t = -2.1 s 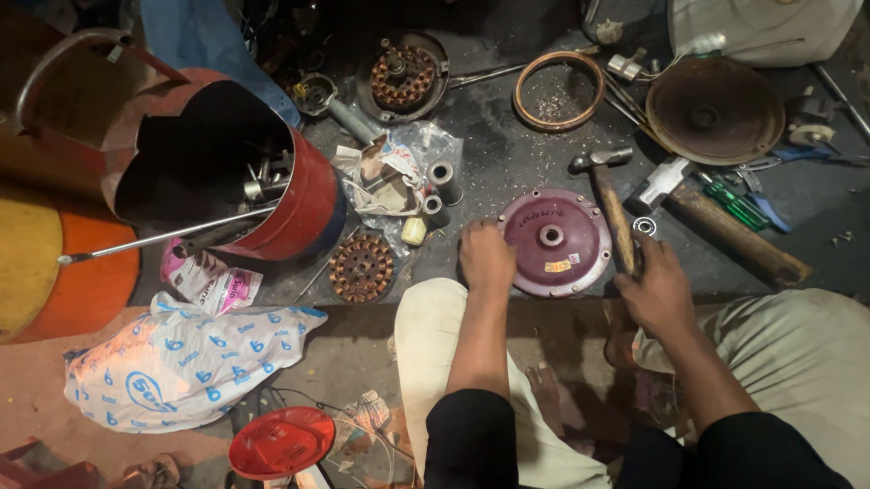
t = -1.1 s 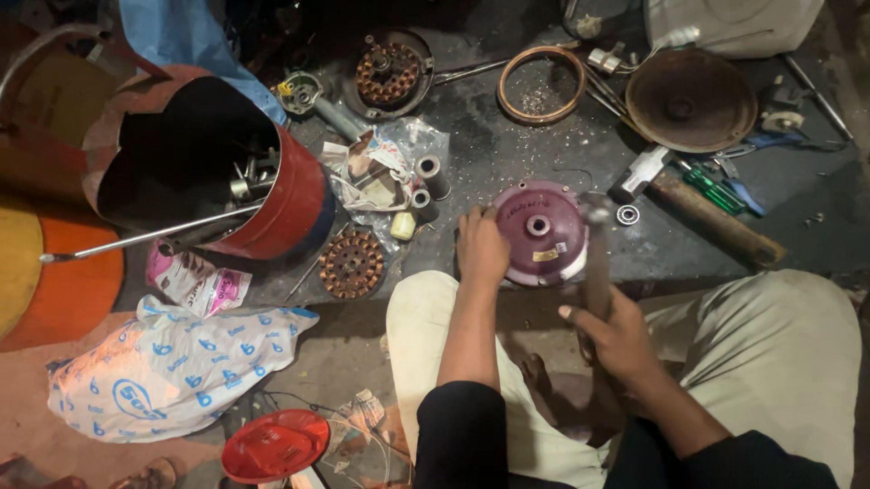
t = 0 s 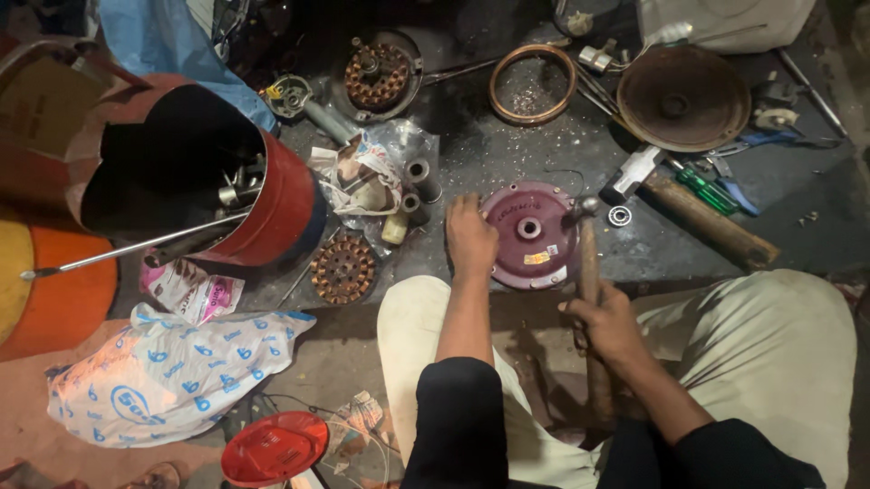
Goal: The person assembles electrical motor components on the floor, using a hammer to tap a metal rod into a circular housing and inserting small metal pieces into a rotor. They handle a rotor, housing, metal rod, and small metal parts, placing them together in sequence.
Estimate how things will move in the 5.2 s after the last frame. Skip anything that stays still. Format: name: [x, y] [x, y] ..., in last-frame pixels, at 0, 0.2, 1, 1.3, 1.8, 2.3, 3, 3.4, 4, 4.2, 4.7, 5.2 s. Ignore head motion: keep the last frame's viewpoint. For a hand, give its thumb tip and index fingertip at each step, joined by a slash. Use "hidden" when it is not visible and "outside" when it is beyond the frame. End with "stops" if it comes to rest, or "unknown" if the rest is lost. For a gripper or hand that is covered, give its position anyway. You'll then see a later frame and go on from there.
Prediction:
wooden-handled ball-peen hammer: [591, 292] [589, 292] [587, 290] [589, 288] [590, 288] [629, 256] [616, 282] [638, 268] [641, 267] [694, 183] [679, 207] [647, 234]
short steel rod: hidden hidden [612, 68] [514, 205] [524, 201] [534, 198] [532, 204] [527, 204] [531, 198] [533, 200] stops
left hand: [480, 215]/[478, 196] [478, 219]/[483, 196] [605, 103]/[610, 63] [532, 212]/[529, 191] [530, 211]/[525, 191] [530, 218]/[534, 196] [539, 221]/[542, 211] [527, 214]/[530, 192] [532, 215]/[528, 185] [534, 213]/[534, 185] [530, 217]/[529, 189] [536, 217]/[540, 191]
right hand: [565, 305]/[574, 299] [564, 307]/[568, 298] [561, 303]/[569, 296] [564, 298]/[568, 295] [570, 298]/[571, 280] [602, 274]/[622, 205] [591, 288]/[595, 218] [606, 281]/[620, 200] [621, 279]/[622, 202] [661, 233]/[682, 140] [629, 263]/[642, 176] [627, 257]/[645, 170]

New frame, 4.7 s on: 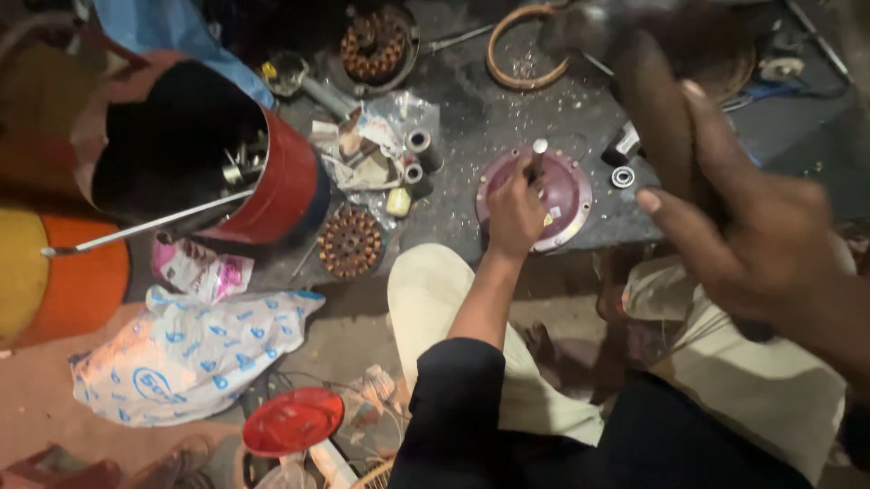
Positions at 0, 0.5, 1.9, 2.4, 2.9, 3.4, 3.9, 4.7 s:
wooden-handled ball-peen hammer: [680, 156] [642, 189] [630, 129] stops
purple circular motor housing with rusty interior: [534, 198] [534, 198] [534, 198] [538, 199] [525, 154] [608, 210] [600, 226] [532, 175]
short steel rod: [536, 166] [532, 170] [465, 136] [456, 125] [435, 128] stops
dark worn ball bearing: hidden hidden hidden hidden hidden hidden [500, 168] [556, 189]
left hand: [533, 186]/[531, 157] [539, 185]/[541, 158] [486, 183]/[469, 155] [472, 170]/[461, 166] [465, 158]/[462, 165] [517, 207]/[518, 183] [512, 179]/[498, 166] [558, 202]/[553, 177]
right hand: [631, 220]/[644, 131] [630, 215]/[646, 126] [622, 162]/[595, 122] [529, 265]/[543, 196] [532, 199]/[554, 151] [665, 247]/[637, 215] [646, 249]/[620, 237] [562, 212]/[570, 185]

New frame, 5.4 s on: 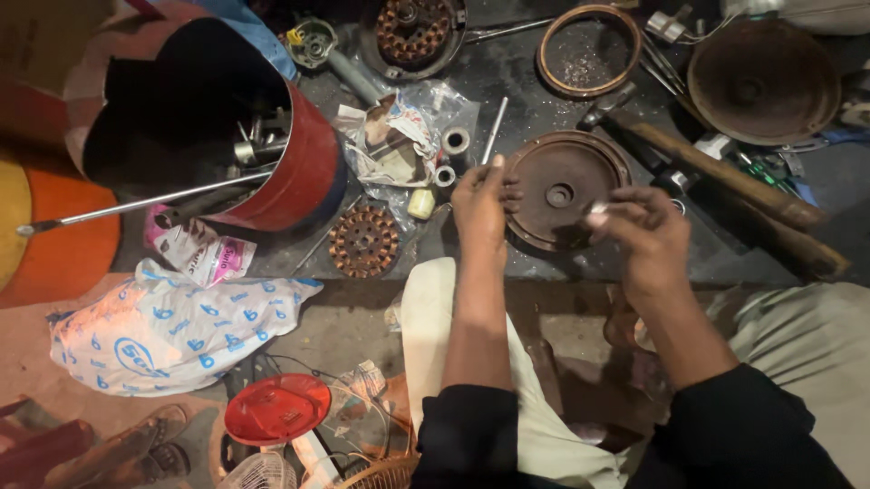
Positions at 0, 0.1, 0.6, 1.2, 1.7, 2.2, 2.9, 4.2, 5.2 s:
dark worn ball bearing: [600, 212] [614, 204] [616, 195] [615, 179] [587, 30] stops
shiny ball bearing: [676, 206] [676, 206] [676, 206] [676, 206] [676, 206] [676, 206] [676, 206] [656, 237] [660, 206]
left hand: [499, 159]/[506, 168] [505, 160]/[510, 167] [501, 158]/[509, 167] [503, 162]/[501, 171] [521, 202]/[495, 181] [537, 209]/[524, 174] [563, 220]/[555, 204] [531, 190]/[514, 179] [521, 183]/[502, 187]
right hand: [616, 209]/[624, 195] [618, 204]/[621, 199] [639, 183]/[615, 187] [622, 182]/[628, 154] [655, 193]/[664, 179] [699, 225]/[727, 196] [657, 255]/[680, 217] [659, 238]/[669, 227] [651, 247]/[674, 213]

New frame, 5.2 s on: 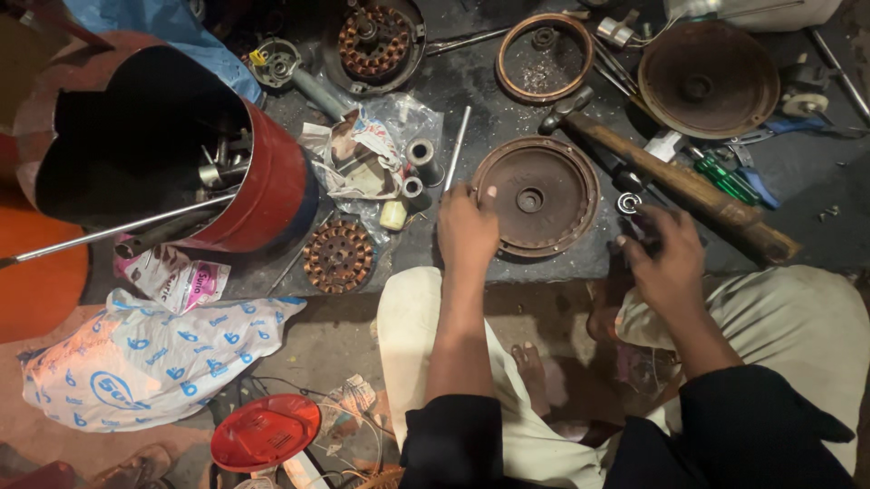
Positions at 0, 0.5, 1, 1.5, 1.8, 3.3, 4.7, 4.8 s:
shiny ball bearing: [628, 202] [629, 208] [624, 222] [622, 220] [630, 216] [652, 199] stops
left hand: [492, 188]/[475, 193] [468, 193]/[448, 199] [436, 169]/[450, 179] [434, 171]/[450, 177] [434, 172]/[450, 177] [452, 170]/[464, 181] [501, 203]/[498, 211] [504, 205]/[497, 210]
right hand: [622, 242]/[642, 208] [615, 231]/[637, 212] [624, 231]/[637, 216] [616, 225]/[641, 203] [619, 227]/[638, 207] [610, 231]/[617, 230] [572, 229]/[569, 220] [571, 229]/[571, 221]

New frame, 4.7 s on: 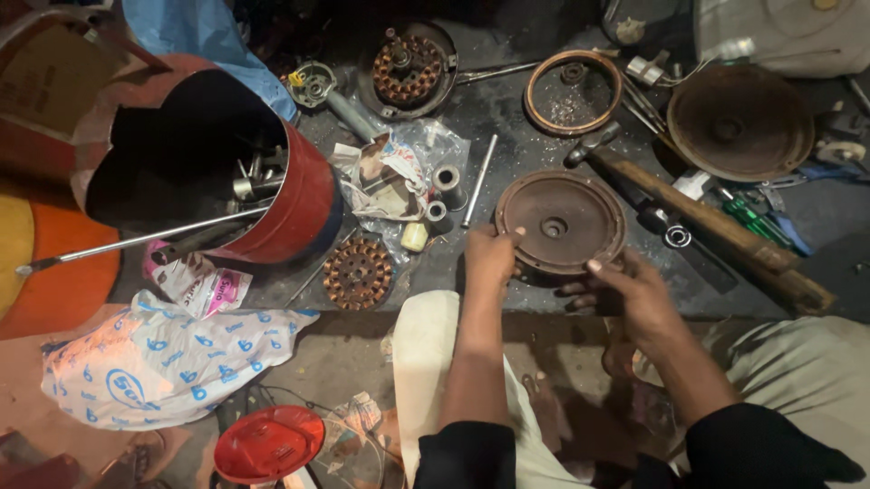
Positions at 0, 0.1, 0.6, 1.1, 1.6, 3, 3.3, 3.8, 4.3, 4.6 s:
purple circular motor housing with rusty interior: [560, 223] [559, 222] [583, 200] [742, 119] stops
shiny ball bearing: [677, 236] [677, 236] [677, 236] hidden hidden hidden [679, 236] [632, 259] [601, 280] [610, 270]
copper-coloured metal ring: [572, 92] [572, 92] [572, 92] [572, 92] [574, 97] [734, 109] stops
left hand: [521, 230]/[517, 238] [524, 232]/[517, 237] [526, 215]/[522, 217] [453, 204]/[439, 209] [463, 204]/[452, 206] [468, 203]/[467, 205] [470, 202]/[469, 202] stops
right hand: [593, 261]/[590, 251] [592, 261]/[592, 253] [631, 227]/[629, 220] [652, 171]/[650, 155] [558, 155]/[562, 123] [636, 257]/[644, 220] [655, 270]/[677, 240] [630, 261]/[654, 243] [609, 286]/[608, 259] [616, 282]/[613, 257]

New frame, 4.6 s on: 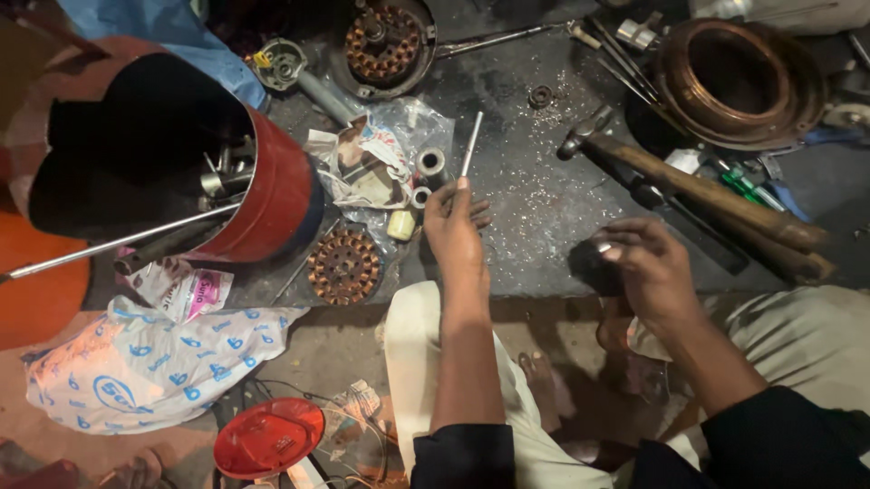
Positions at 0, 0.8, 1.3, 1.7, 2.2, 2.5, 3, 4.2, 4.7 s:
shiny ball bearing: [604, 247] [608, 198] [599, 188] [605, 188] [611, 197] [577, 216] hidden [610, 54] [610, 54]
small rotor with shaft in silver housing: hidden hidden hidden hidden hidden hidden hidden [532, 130] [543, 220]
left hand: [462, 184]/[460, 185] [463, 185]/[461, 185] [464, 183]/[463, 184] [464, 183]/[463, 185] [466, 183]/[465, 185] [466, 182]/[466, 184] [469, 183]/[468, 185] [525, 168]/[520, 111] [567, 259]/[485, 187]
right hand: [610, 259]/[606, 233] [635, 194]/[638, 186] [628, 186]/[621, 180] [634, 188]/[606, 169] [624, 198]/[608, 181] [582, 224]/[580, 205] [637, 220]/[641, 207] [581, 248]/[616, 191] [583, 249]/[604, 172]

